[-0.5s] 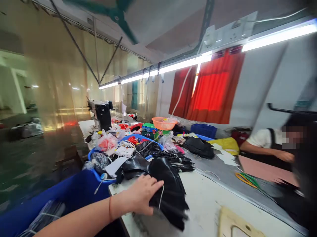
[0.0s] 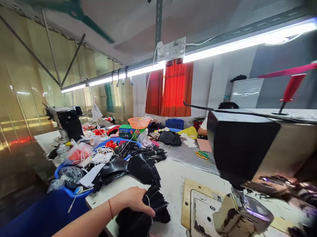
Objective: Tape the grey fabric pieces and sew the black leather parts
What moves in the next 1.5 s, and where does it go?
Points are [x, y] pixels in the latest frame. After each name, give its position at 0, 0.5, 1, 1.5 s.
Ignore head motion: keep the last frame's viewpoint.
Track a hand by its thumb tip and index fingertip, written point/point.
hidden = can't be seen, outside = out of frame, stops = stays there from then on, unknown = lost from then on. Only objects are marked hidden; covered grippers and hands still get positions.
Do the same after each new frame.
tied bundle of grey and black fabric pieces: [144, 214] [164, 225] outside [171, 217]
left hand: [153, 214]/[149, 196] [166, 231]/[167, 211] outside [177, 212]/[175, 218]

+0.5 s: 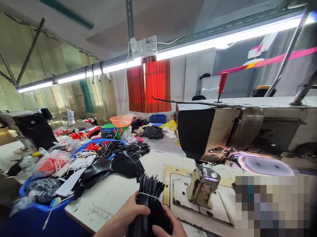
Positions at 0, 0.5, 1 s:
tied bundle of grey and black fabric pieces: [148, 209] [171, 220] [153, 201]
left hand: [149, 213]/[150, 196] [170, 227]/[169, 213] [158, 195]/[157, 200]
right hand: [155, 225]/[155, 204] outside/[174, 214] outside

